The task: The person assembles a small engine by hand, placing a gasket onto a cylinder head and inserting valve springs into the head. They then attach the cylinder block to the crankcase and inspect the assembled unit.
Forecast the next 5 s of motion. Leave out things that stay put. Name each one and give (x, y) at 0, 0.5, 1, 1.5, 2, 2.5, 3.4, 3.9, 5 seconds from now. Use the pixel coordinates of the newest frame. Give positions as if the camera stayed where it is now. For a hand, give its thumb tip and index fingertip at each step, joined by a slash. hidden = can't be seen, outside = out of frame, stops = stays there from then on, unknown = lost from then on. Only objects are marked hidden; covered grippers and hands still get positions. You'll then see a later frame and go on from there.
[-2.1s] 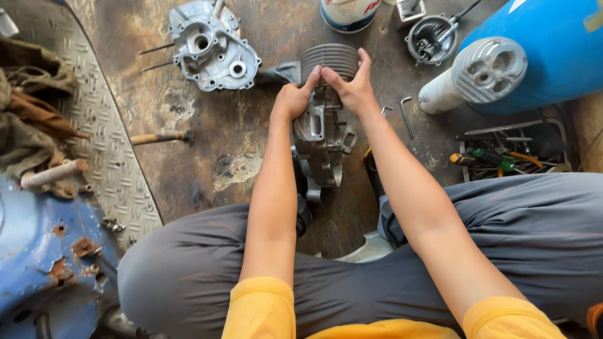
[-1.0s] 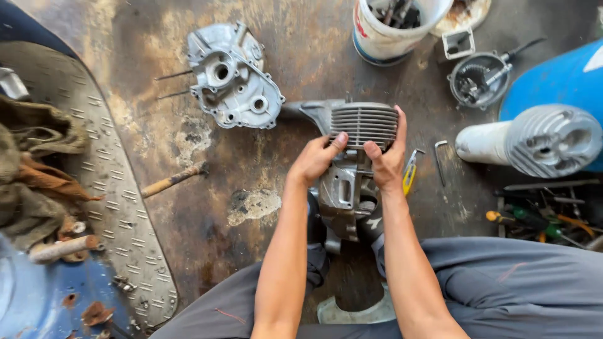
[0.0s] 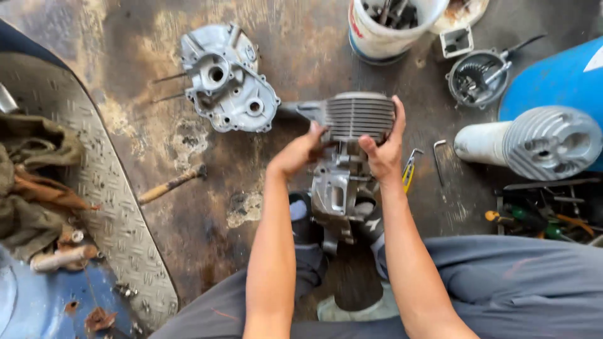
finned metal cylinder block: (361, 119) (365, 105) (368, 91) (373, 57) (392, 27) (406, 55) (362, 236) (343, 225) (350, 255)
left hand: (318, 117)/(330, 125) (339, 118)/(348, 121) (339, 107)/(351, 115) (345, 67)/(356, 82) (362, 39)/(374, 55) (372, 85)/(356, 96) (275, 298)/(290, 200) (281, 268)/(295, 196) (281, 260)/(325, 208)
right hand: (354, 141)/(390, 98) (361, 122)/(395, 96) (366, 99)/(396, 76) (371, 60)/(402, 42) (394, 36)/(429, 2) (456, 56)/(461, 17) (458, 262)/(398, 204) (416, 248)/(385, 203) (412, 258)/(395, 197)

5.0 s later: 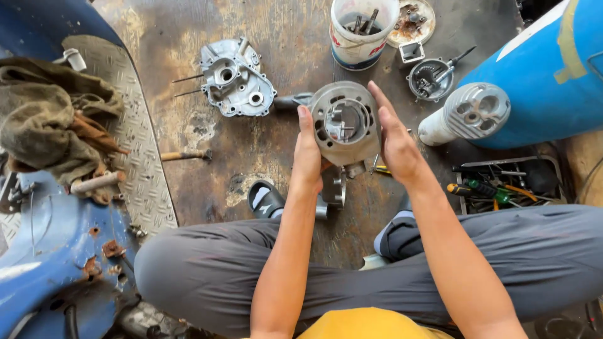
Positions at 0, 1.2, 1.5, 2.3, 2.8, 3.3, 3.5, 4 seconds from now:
finned metal cylinder block: (345, 123) (351, 122) (342, 124) (289, 106) (289, 117) (309, 128) (317, 128) (326, 108)
yellow utility knife: (383, 170) (383, 170) (383, 170) (391, 132) (377, 165) stops
left hand: (301, 98)/(326, 109) (312, 112)/(323, 121) (303, 121)/(317, 129) (247, 110)/(263, 98) (247, 118)/(266, 108) (276, 127)/(288, 133) (295, 126)/(295, 135) (276, 115)/(302, 102)
right hand: (384, 107)/(371, 82) (392, 109)/(380, 84) (393, 101)/(369, 89) (386, 140)/(396, 132) (375, 164)/(382, 159) (355, 97)/(343, 86) (318, 147)/(334, 89) (322, 146)/(338, 69)

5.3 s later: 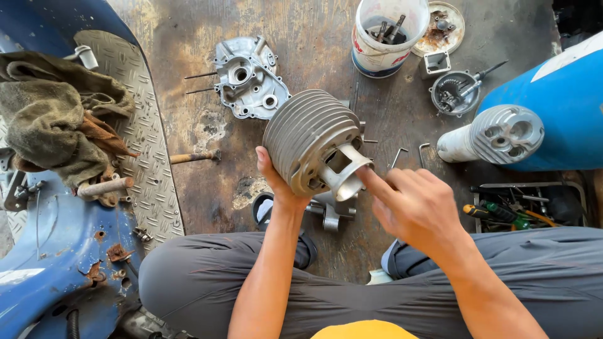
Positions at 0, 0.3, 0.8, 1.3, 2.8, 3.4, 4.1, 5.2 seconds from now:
finned metal cylinder block: (316, 143) (336, 144) (312, 139) (317, 145) (328, 167) (326, 168) (340, 186) (359, 162)
left hand: (254, 144)/(295, 122) (279, 146)/(301, 106) (254, 143)/(281, 122) (261, 152)/(286, 132) (270, 156)/(308, 143) (271, 155)/(312, 144) (277, 160)/(317, 145) (330, 161)/(320, 127)
right hand: (379, 184)/(361, 172) (365, 209)/(376, 207) (378, 189)/(350, 167) (419, 148)/(407, 187) (364, 217)/(349, 190) (373, 202)/(346, 189) (345, 236)/(366, 136) (378, 161)/(387, 122)

